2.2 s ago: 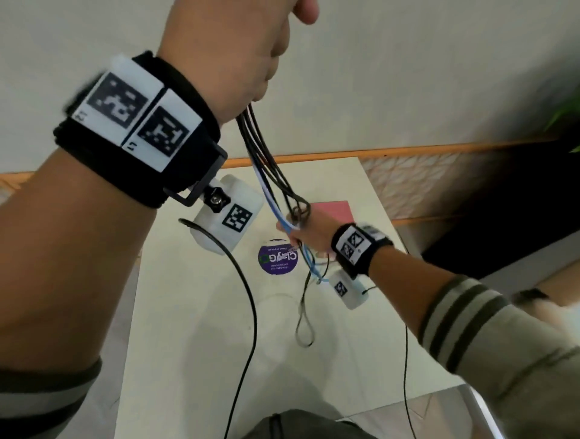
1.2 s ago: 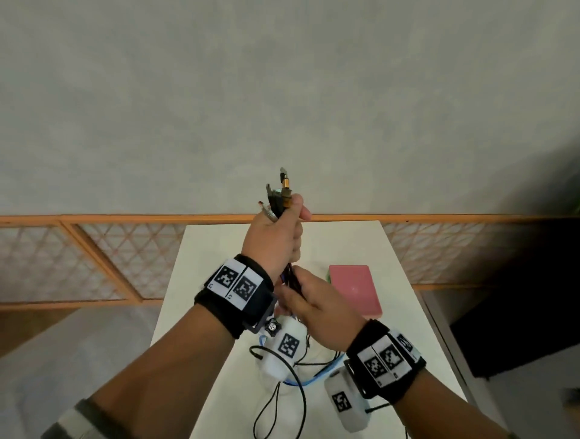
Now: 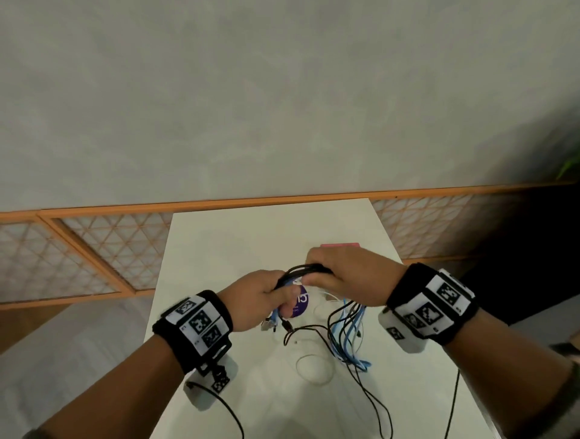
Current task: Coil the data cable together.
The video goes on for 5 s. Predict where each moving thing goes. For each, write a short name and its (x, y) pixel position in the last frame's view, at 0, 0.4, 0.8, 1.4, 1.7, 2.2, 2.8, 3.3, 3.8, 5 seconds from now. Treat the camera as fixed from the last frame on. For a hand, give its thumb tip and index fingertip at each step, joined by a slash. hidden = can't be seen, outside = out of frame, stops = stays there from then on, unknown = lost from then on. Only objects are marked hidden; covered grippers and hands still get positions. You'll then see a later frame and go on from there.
bundle of black, blue and white data cables: (306, 270) (288, 245) (287, 271) (268, 274) (289, 272) (285, 272) (290, 287) (287, 290) (280, 264) (264, 265)
left hand: (296, 286)/(288, 304) (268, 248)/(281, 264) (272, 243)/(291, 235) (258, 203)/(261, 219) (323, 289)/(291, 271) (295, 283)/(290, 287) (293, 291)/(280, 276) (290, 297)/(278, 279) (288, 277)/(262, 284) (277, 225)/(271, 241)
right hand: (302, 280)/(312, 280) (310, 251)/(305, 269) (274, 280)/(277, 301) (285, 302)/(297, 316) (293, 297)/(296, 308) (297, 263)/(304, 268) (278, 340)/(277, 315) (287, 363)/(290, 363) (305, 258)/(312, 267) (267, 297)/(279, 312)

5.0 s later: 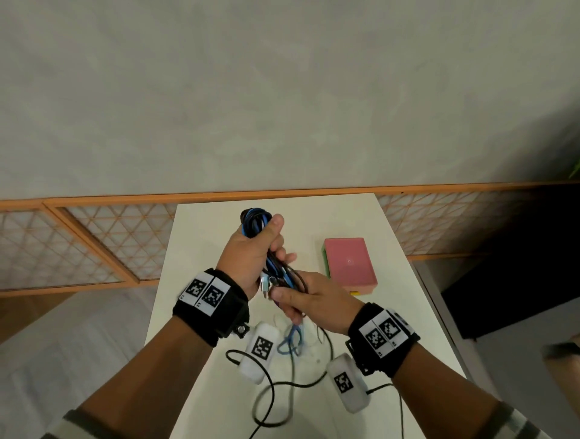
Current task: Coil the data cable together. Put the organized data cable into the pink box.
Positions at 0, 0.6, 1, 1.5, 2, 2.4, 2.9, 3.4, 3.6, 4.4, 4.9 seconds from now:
bundle of black, blue and white data cables: (270, 258) (294, 271) (290, 274) (290, 272) (281, 248) (244, 217) (245, 218) (278, 234) (270, 230) (301, 280) (279, 257)
left hand: (283, 217)/(278, 234) (315, 316)/(297, 271) (291, 285)/(285, 284) (318, 256)/(310, 270) (301, 227)/(299, 235) (256, 191)/(256, 198) (257, 187)/(255, 199) (290, 207)/(287, 216) (278, 199)/(283, 208) (315, 305)/(302, 284) (280, 266)/(274, 251)
right hand: (272, 290)/(283, 305) (299, 305)/(321, 308) (309, 286)/(321, 286) (297, 263)/(288, 278) (294, 291)/(290, 247) (318, 296)/(328, 264) (320, 276)/(323, 302) (292, 290)/(305, 240) (294, 265)/(293, 277) (319, 302)/(312, 295) (315, 280)/(315, 284)

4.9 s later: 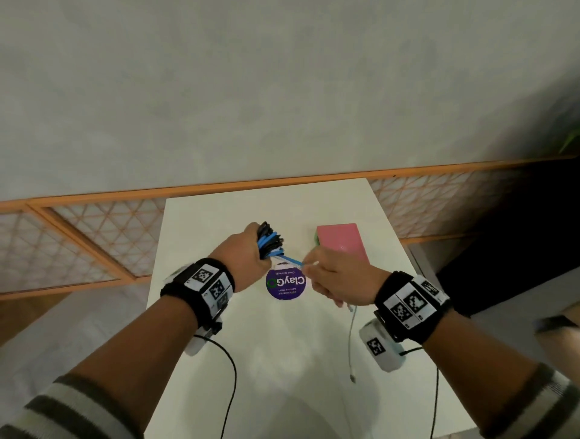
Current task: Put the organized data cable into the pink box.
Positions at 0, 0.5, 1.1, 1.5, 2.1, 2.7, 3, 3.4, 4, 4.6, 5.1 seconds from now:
bundle of black, blue and white data cables: (268, 246) (304, 286) (308, 264) (295, 255) (269, 255) (301, 292) (313, 291) (336, 273) (336, 270) (338, 283) (345, 280)
left hand: (269, 256)/(263, 241) (297, 293)/(293, 288) (323, 268)/(310, 258) (309, 250)/(297, 247) (279, 256)/(262, 255) (333, 281)/(314, 287) (334, 301)/(327, 302) (335, 289)/(317, 249) (341, 292)/(341, 286) (345, 305)/(344, 309) (358, 294)/(354, 288)
right hand: (306, 267)/(306, 272) (292, 258)/(293, 265) (321, 277)/(314, 281) (304, 260)/(291, 272) (298, 295)/(295, 300) (313, 289)/(310, 286) (320, 286)/(341, 272) (323, 260)/(314, 261) (330, 258)/(325, 252) (328, 273)/(332, 270) (335, 261)/(330, 263)

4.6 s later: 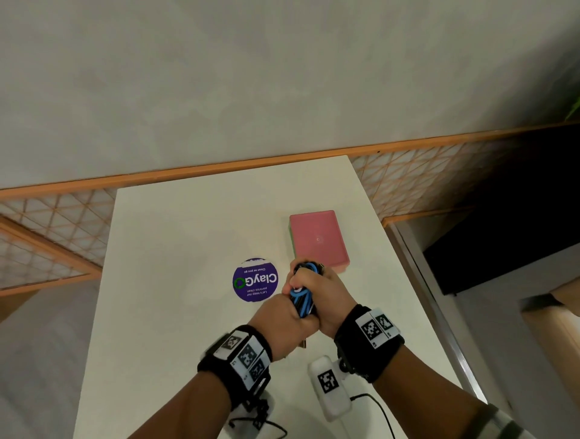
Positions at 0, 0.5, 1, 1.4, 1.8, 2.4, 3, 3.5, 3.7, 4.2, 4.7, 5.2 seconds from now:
bundle of black, blue and white data cables: (304, 294) (313, 288) (304, 290) (286, 294) (280, 284) (303, 269) (329, 286) (333, 288) (327, 286) (328, 282) stops
pink box drawer: (332, 269) (329, 270) (327, 271) (325, 271) (329, 285) (335, 289) (334, 283) stops
left hand: (312, 320)/(311, 325) (328, 303)/(325, 296) (320, 305)/(318, 308) (300, 307)/(296, 314) (295, 296)/(294, 300) (321, 275)/(318, 281) (335, 306)/(339, 317) (343, 299)/(345, 310) (333, 300)/(341, 307) (331, 293)/(334, 304) (329, 292)/(309, 285) (344, 307)/(322, 276)
right hand: (290, 285)/(295, 280) (301, 266)/(297, 267) (336, 253)/(309, 271) (327, 277)/(319, 279) (334, 307)/(330, 309) (344, 309)/(332, 321) (335, 290)/(329, 307) (345, 282)/(345, 295) (335, 274)/(330, 277) (340, 279)/(328, 265) (349, 312)/(339, 280) (336, 276)/(340, 285)

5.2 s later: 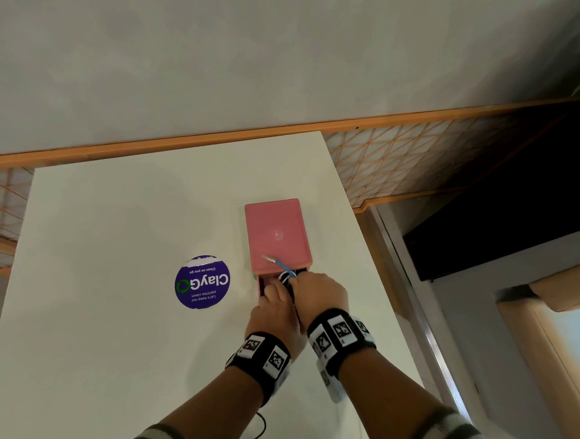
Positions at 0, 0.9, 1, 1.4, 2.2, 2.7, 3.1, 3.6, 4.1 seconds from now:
left hand: (302, 317)/(278, 279) (283, 321)/(284, 299) (283, 320)/(283, 296) (288, 325)/(282, 294) (290, 338)/(290, 297) (289, 325)/(285, 297) (295, 306)/(287, 291) (294, 311)/(286, 292) (276, 315)/(291, 288)
right hand: (295, 280)/(300, 289) (289, 308)/(278, 287) (286, 304)/(279, 287) (289, 273)/(293, 276) (299, 309)/(297, 274) (312, 307)/(298, 273) (311, 306)/(306, 298) (308, 301)/(311, 303) (308, 301)/(317, 303)

